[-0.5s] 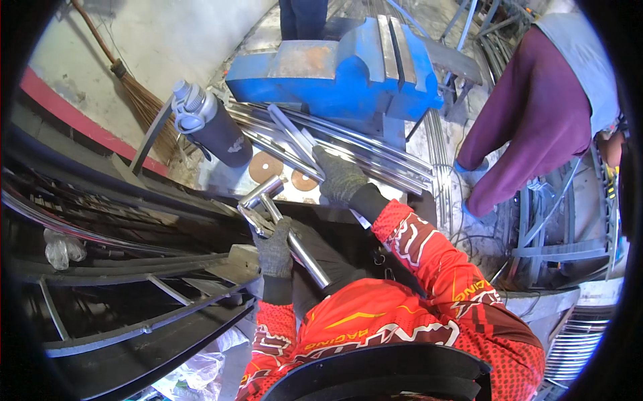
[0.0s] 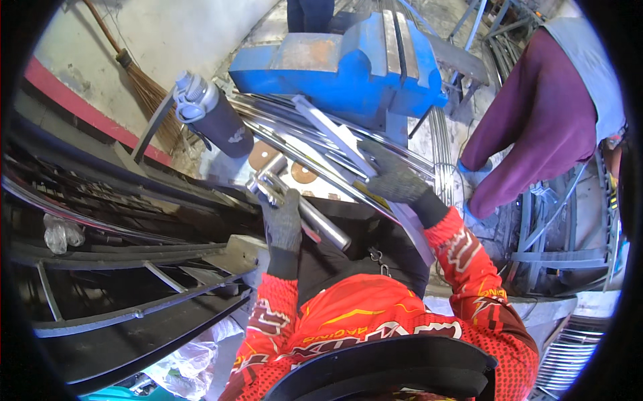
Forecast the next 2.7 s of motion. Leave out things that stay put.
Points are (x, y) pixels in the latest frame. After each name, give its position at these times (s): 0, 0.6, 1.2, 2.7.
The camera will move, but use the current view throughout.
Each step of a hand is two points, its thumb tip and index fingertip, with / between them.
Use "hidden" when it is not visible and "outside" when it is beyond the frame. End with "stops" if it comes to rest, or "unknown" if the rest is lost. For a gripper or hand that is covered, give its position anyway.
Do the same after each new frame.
long square metal bar: (370, 172) (422, 209) (418, 206) (367, 176)
T-shaped steel tube assembly: (301, 207) (325, 180) stops
locking pliers: (273, 195) (304, 177) (316, 166) (348, 142)
left hand: (293, 191)/(276, 185) (310, 186)/(296, 175) (317, 179)/(305, 157) (275, 70)/(271, 135)
right hand: (371, 184)/(360, 144) (422, 227)/(427, 186) (420, 231)/(424, 191) (416, 192)/(419, 175)

